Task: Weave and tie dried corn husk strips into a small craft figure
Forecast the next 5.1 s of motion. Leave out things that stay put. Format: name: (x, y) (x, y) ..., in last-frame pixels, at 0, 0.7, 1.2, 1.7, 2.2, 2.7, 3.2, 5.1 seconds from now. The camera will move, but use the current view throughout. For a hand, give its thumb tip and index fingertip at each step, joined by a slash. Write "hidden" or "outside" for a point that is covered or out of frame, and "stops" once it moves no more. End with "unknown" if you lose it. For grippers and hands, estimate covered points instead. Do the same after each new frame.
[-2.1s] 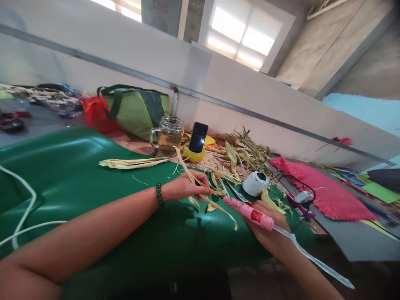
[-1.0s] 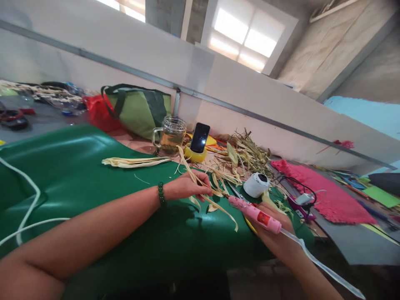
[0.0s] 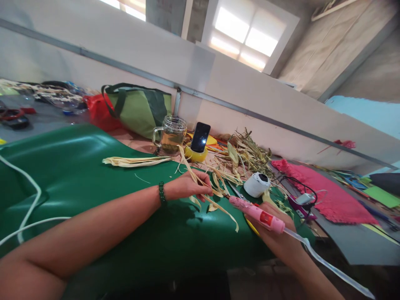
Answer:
pink hot glue gun: (259, 215) (254, 214) (254, 216) (263, 218) (259, 214) (257, 217) outside hidden
woven corn husk strips: (208, 188) (208, 189) (208, 189) (208, 189) (208, 189) (208, 189) (202, 181) (203, 182)
right hand: (248, 213)/(260, 225) (246, 212)/(260, 226) (247, 213)/(257, 227) (251, 215)/(264, 228) (250, 212)/(264, 227) (249, 214)/(260, 229) (375, 201)/(384, 205) unknown

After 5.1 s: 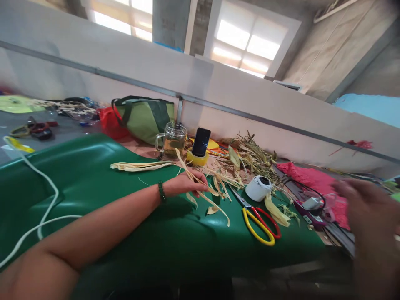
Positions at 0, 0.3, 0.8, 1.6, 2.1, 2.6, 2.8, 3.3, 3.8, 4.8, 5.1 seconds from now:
woven corn husk strips: (201, 185) (195, 184) (202, 175) (202, 177) (202, 177) (202, 175) (201, 175) stops
left hand: (211, 190)/(206, 188) (206, 192)/(210, 180) (205, 180)/(200, 176) (203, 180)/(198, 170) (203, 181)/(203, 170) (203, 180)/(204, 173) (204, 179)/(201, 176) (200, 181)/(198, 177) (200, 181)/(200, 179) (202, 178)/(199, 176) (202, 178)/(198, 178)

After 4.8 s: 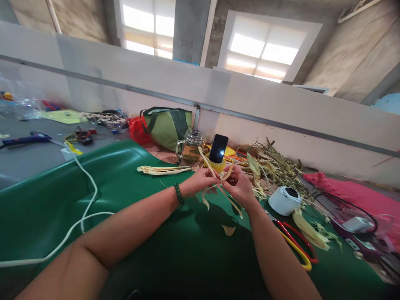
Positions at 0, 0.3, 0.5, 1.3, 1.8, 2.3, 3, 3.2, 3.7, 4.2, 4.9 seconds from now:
left hand: (224, 184)/(220, 181) (223, 184)/(219, 184) (226, 184)/(220, 187) (221, 182)/(222, 182) (222, 182)/(220, 181) (224, 182)/(220, 179) (224, 179)/(220, 179) (222, 181)/(220, 180) (226, 181)/(221, 180) (224, 182)/(221, 171) (223, 180)/(222, 169)
right hand: (219, 182)/(224, 173) (220, 183)/(222, 176) (221, 185)/(220, 179) (219, 177)/(220, 184) (219, 177)/(220, 181) (220, 174)/(220, 178) (219, 175)/(221, 181) (217, 174)/(222, 182) (220, 174)/(224, 181) (220, 175)/(221, 180) (219, 175)/(218, 176)

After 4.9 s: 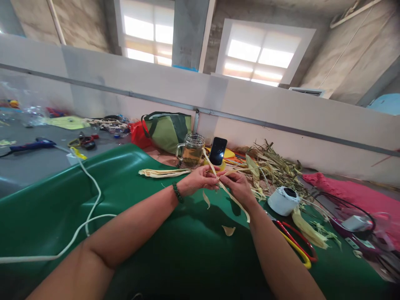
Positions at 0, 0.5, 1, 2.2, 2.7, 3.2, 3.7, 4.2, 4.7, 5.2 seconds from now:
left hand: (222, 181)/(221, 171) (223, 179)/(222, 173) (223, 181)/(221, 171) (221, 181)/(217, 178) (223, 181)/(218, 181) (223, 181)/(217, 180) (222, 185)/(219, 180) (222, 183)/(219, 181) (220, 185)/(217, 182) (221, 186)/(219, 185)

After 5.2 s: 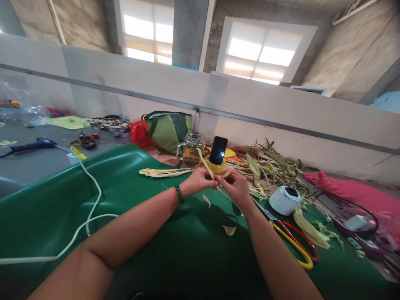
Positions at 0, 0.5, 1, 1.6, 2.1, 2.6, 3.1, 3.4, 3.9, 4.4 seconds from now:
right hand: (216, 177)/(218, 177) (216, 177)/(217, 177) (219, 179)/(218, 181) (219, 180)/(218, 179) (218, 179)/(217, 181) (216, 177)/(218, 182) (217, 175)/(221, 181) (218, 173)/(220, 181) (223, 173)/(223, 180) (222, 174)/(220, 176)

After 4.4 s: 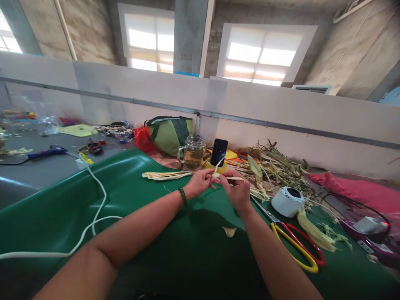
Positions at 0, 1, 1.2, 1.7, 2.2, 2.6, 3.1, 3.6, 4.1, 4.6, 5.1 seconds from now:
left hand: (218, 180)/(220, 179) (221, 176)/(226, 172) (219, 171)/(224, 170) (216, 169)/(217, 170) (220, 177)/(219, 182) (222, 181)/(222, 184) (221, 177)/(217, 182) (223, 179)/(220, 183) (223, 179)/(220, 187) (225, 183)/(216, 191) (223, 187)/(212, 192)
right hand: (221, 176)/(219, 178) (218, 177)/(217, 179) (217, 176)/(216, 177) (213, 183)/(207, 185) (215, 178)/(213, 181) (220, 174)/(223, 182) (220, 179)/(218, 183) (216, 176)/(219, 181) (236, 165)/(233, 168) (223, 179)/(223, 182) (225, 180)/(223, 182)

